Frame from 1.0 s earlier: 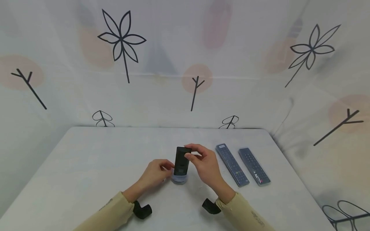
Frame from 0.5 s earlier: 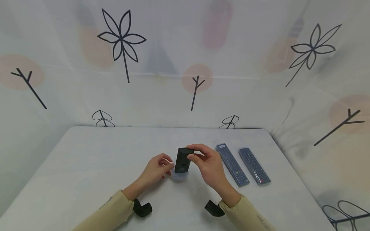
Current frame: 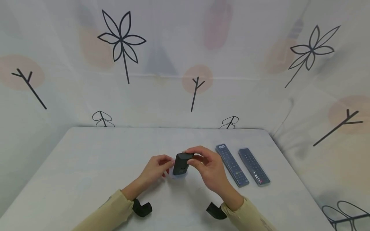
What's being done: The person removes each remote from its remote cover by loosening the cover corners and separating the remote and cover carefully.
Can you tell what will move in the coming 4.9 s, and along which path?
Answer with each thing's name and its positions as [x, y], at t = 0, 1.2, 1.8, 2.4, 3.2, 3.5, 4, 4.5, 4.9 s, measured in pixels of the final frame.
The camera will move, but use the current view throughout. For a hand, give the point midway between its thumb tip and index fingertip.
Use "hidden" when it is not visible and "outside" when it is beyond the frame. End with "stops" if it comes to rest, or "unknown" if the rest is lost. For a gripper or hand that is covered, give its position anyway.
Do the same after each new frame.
black remote control: [181, 165] [186, 156] [186, 151] [188, 153] [190, 158] [189, 160] stops
translucent remote cover: [176, 173] [168, 153] [164, 148] [166, 149] [170, 151] [169, 152] [165, 154] [164, 156] [163, 158]
left hand: [179, 163] [168, 154] [165, 151] [167, 153] [170, 156] [171, 155] [167, 156] [164, 157] [161, 158]
right hand: [191, 157] [205, 155] [209, 151] [210, 154] [208, 158] [206, 161] [205, 161] [209, 160] [209, 161]

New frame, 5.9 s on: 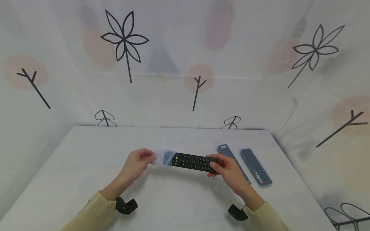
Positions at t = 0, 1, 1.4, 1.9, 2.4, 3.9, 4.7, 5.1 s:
black remote control: [191, 162] [194, 162] [194, 163] [194, 164] [195, 163] [197, 165] [195, 171] [192, 176]
translucent remote cover: [164, 158] [162, 158] [161, 158] [161, 159] [161, 159] [151, 165] [145, 172] [144, 167]
left hand: [160, 157] [157, 157] [156, 157] [156, 157] [155, 157] [149, 159] [149, 159] [149, 154]
right hand: [214, 161] [216, 161] [216, 162] [216, 163] [217, 163] [219, 165] [218, 166] [215, 169]

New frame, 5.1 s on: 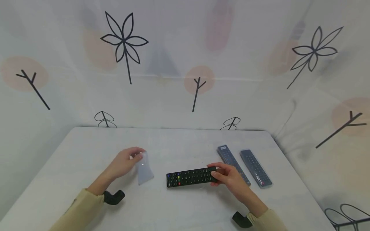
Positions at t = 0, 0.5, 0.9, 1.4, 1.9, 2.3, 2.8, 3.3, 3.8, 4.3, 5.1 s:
black remote control: [192, 177] [186, 184] [183, 181] [177, 176] [173, 175] [167, 174] [163, 173] [161, 171] stops
right hand: [215, 170] [208, 173] [205, 168] [200, 160] [193, 156] [186, 155] [179, 154] [172, 155] [170, 156] [170, 156] [170, 163]

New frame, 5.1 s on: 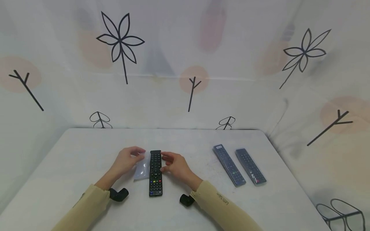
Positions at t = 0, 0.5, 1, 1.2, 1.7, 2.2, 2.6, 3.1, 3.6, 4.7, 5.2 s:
long remote in bluish cover with white label: [229, 166] [229, 166] [229, 166] [229, 166] [229, 166] [229, 166] [229, 165] [228, 165] [227, 166] [219, 167] [213, 168]
right hand: [166, 162] [175, 154] [191, 150] [200, 150] [221, 152] [236, 157] [235, 162] [235, 162] [235, 162] [226, 163] [220, 165]

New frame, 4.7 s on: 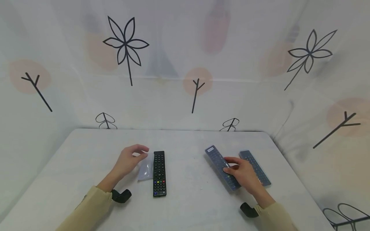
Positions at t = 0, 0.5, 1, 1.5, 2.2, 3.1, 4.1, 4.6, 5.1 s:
long remote in bluish cover with white label: [223, 168] [217, 170] [211, 174] [205, 177] [192, 186] [191, 184] [188, 183] [188, 182] [185, 178]
left hand: [152, 153] [159, 156] [165, 161] [168, 164] [177, 168] [180, 167] [179, 163] stops
right hand: [230, 165] [224, 167] [219, 170] [212, 174] [198, 183] [196, 182] [192, 182] [191, 181] [192, 177]

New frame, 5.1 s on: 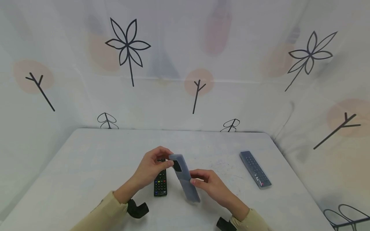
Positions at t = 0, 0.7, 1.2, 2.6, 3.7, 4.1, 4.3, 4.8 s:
long remote in bluish cover with white label: [186, 178] [184, 167] [184, 165] stops
left hand: [178, 160] [182, 155] [186, 154] [193, 155] stops
right hand: [193, 177] [195, 157] [191, 154] [195, 154] [200, 151] [201, 149] stops

